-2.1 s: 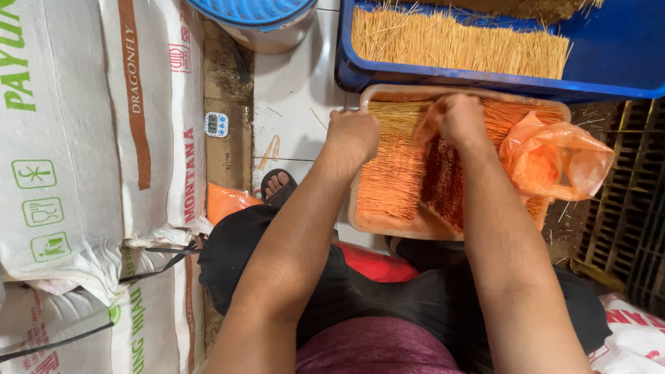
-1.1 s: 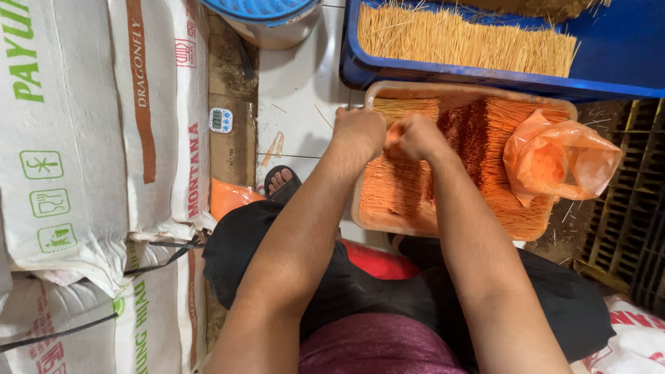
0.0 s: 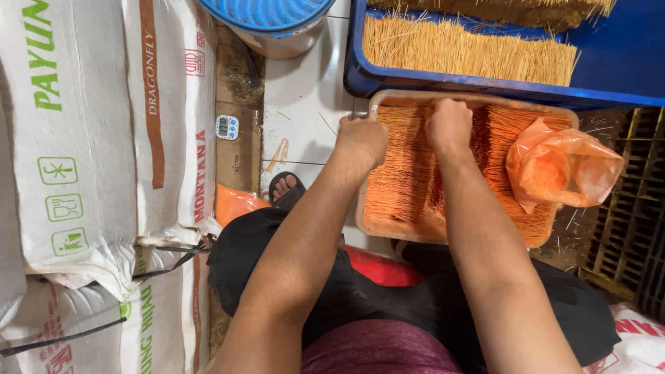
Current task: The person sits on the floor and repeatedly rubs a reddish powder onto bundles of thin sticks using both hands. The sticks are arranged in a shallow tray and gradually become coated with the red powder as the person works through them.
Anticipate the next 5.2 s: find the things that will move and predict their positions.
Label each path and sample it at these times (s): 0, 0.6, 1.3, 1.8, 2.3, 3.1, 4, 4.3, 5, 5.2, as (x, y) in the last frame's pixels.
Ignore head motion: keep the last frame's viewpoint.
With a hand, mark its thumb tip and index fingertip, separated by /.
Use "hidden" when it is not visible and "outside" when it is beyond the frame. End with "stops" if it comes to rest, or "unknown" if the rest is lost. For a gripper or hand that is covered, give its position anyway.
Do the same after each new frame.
left hand: (370, 151)/(372, 147) (371, 151)/(375, 144) (376, 161)/(368, 148) (375, 161)/(370, 146) (372, 156)/(372, 145) (371, 158)/(371, 150) (373, 159)/(369, 149) (374, 158)/(370, 146) (383, 162)/(370, 148) (382, 163)/(370, 149)
right hand: (429, 112)/(421, 116) (408, 134)/(409, 125) (533, 181)/(534, 175) (528, 158)/(532, 152) (450, 113)/(446, 115) (401, 118)/(398, 117) (445, 108)/(444, 111) (430, 134)/(437, 132) (412, 170)/(422, 175) (422, 174)/(417, 182)

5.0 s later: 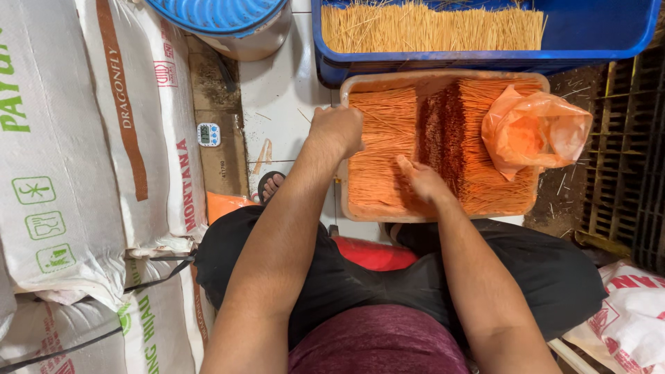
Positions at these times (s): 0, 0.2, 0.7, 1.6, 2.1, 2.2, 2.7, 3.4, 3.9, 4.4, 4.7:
left hand: (363, 150)/(349, 137) (362, 150)/(349, 138) (361, 149)/(349, 134) (357, 147)/(348, 136) (361, 148)/(349, 134) (361, 148)/(348, 134) (359, 144)/(351, 128) (352, 138)/(348, 132) (356, 143)/(347, 133) stops
right hand: (396, 154)/(408, 159) (406, 157)/(405, 167) (409, 148)/(414, 178) (424, 116)/(416, 129) (435, 89)/(422, 106) (428, 79)/(421, 96) (397, 126)/(380, 117) (415, 87)/(424, 93) (427, 86)/(416, 105) (407, 128)/(423, 134) (399, 151)/(422, 151)

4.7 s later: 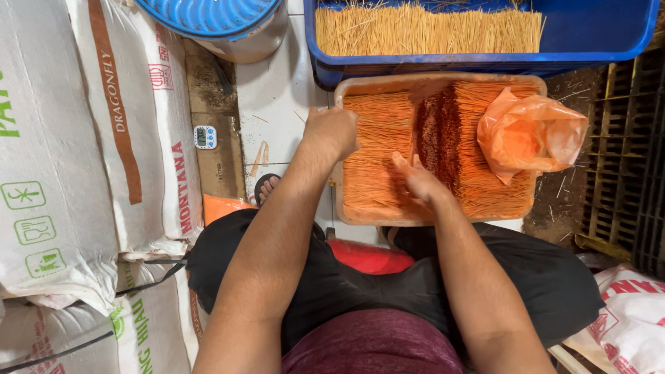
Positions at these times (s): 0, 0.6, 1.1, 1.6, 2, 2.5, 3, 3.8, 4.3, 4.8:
left hand: (355, 146)/(347, 130) (353, 142)/(347, 132) (356, 146)/(347, 132) (354, 148)/(347, 133) (354, 147)/(347, 133) (350, 142)/(347, 135) (352, 145)/(345, 133) (348, 139)/(346, 132) (345, 137)/(343, 140) (350, 142)/(346, 133)
right hand: (395, 152)/(419, 153) (409, 147)/(429, 150) (396, 137)/(418, 136) (426, 115)/(434, 117) (417, 114)/(426, 121) (432, 79)/(429, 86) (419, 100)/(431, 89) (382, 119)/(367, 111) (424, 88)/(427, 91) (431, 93)/(426, 104)

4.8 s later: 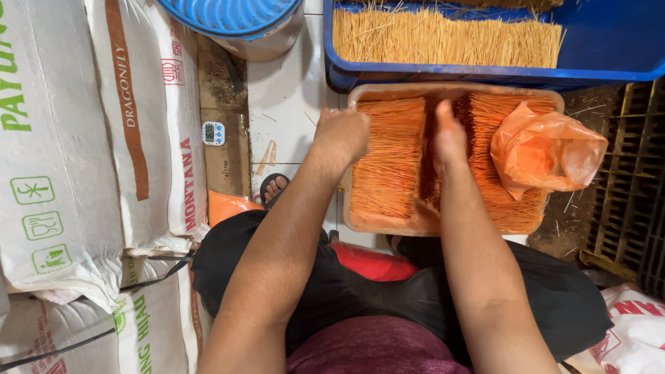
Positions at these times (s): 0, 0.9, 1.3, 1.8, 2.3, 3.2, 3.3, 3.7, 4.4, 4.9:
right hand: (445, 100)/(438, 110) (422, 139)/(427, 138) (423, 148)/(441, 149) (407, 153)/(425, 150) (475, 145)/(488, 143) (514, 154)/(523, 143) (474, 161)/(478, 153) (425, 152)/(424, 146) (403, 160)/(406, 161) (383, 162)/(383, 164)

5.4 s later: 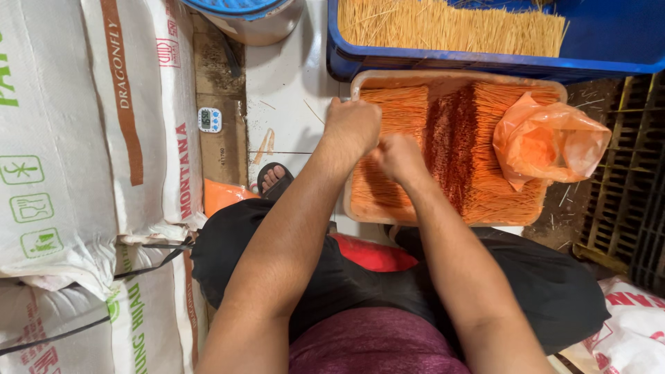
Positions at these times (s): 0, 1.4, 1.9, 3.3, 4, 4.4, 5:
left hand: (369, 139)/(364, 132) (372, 135)/(373, 138) (376, 130)/(377, 131) (365, 131)/(369, 130) stops
right hand: (369, 154)/(369, 147) (435, 89)/(433, 84) (419, 95)/(433, 93) (417, 138)/(418, 150) (407, 149)/(419, 146) (427, 137)/(445, 135) (427, 140)/(443, 140)

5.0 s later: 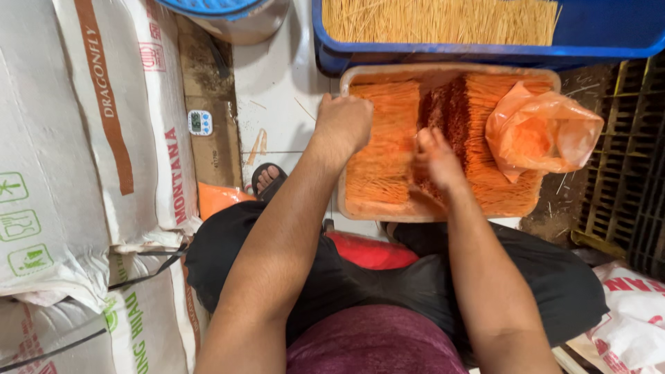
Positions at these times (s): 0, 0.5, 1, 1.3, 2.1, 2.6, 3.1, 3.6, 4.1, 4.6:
left hand: (352, 126)/(357, 129) (354, 127)/(358, 124) (355, 128)/(357, 126) (355, 125)/(358, 121) (361, 124)/(362, 108) (363, 126)/(361, 105) (355, 127)/(356, 112) (352, 130)/(350, 118) stops
right hand: (415, 136)/(433, 136) (405, 144)/(412, 145) (426, 106)/(439, 107) (414, 106)/(430, 112) (397, 112)/(392, 93) (386, 119)/(393, 99) (373, 150)/(383, 93) (364, 151)/(379, 93) (362, 154)/(379, 101) (370, 150)/(382, 101)

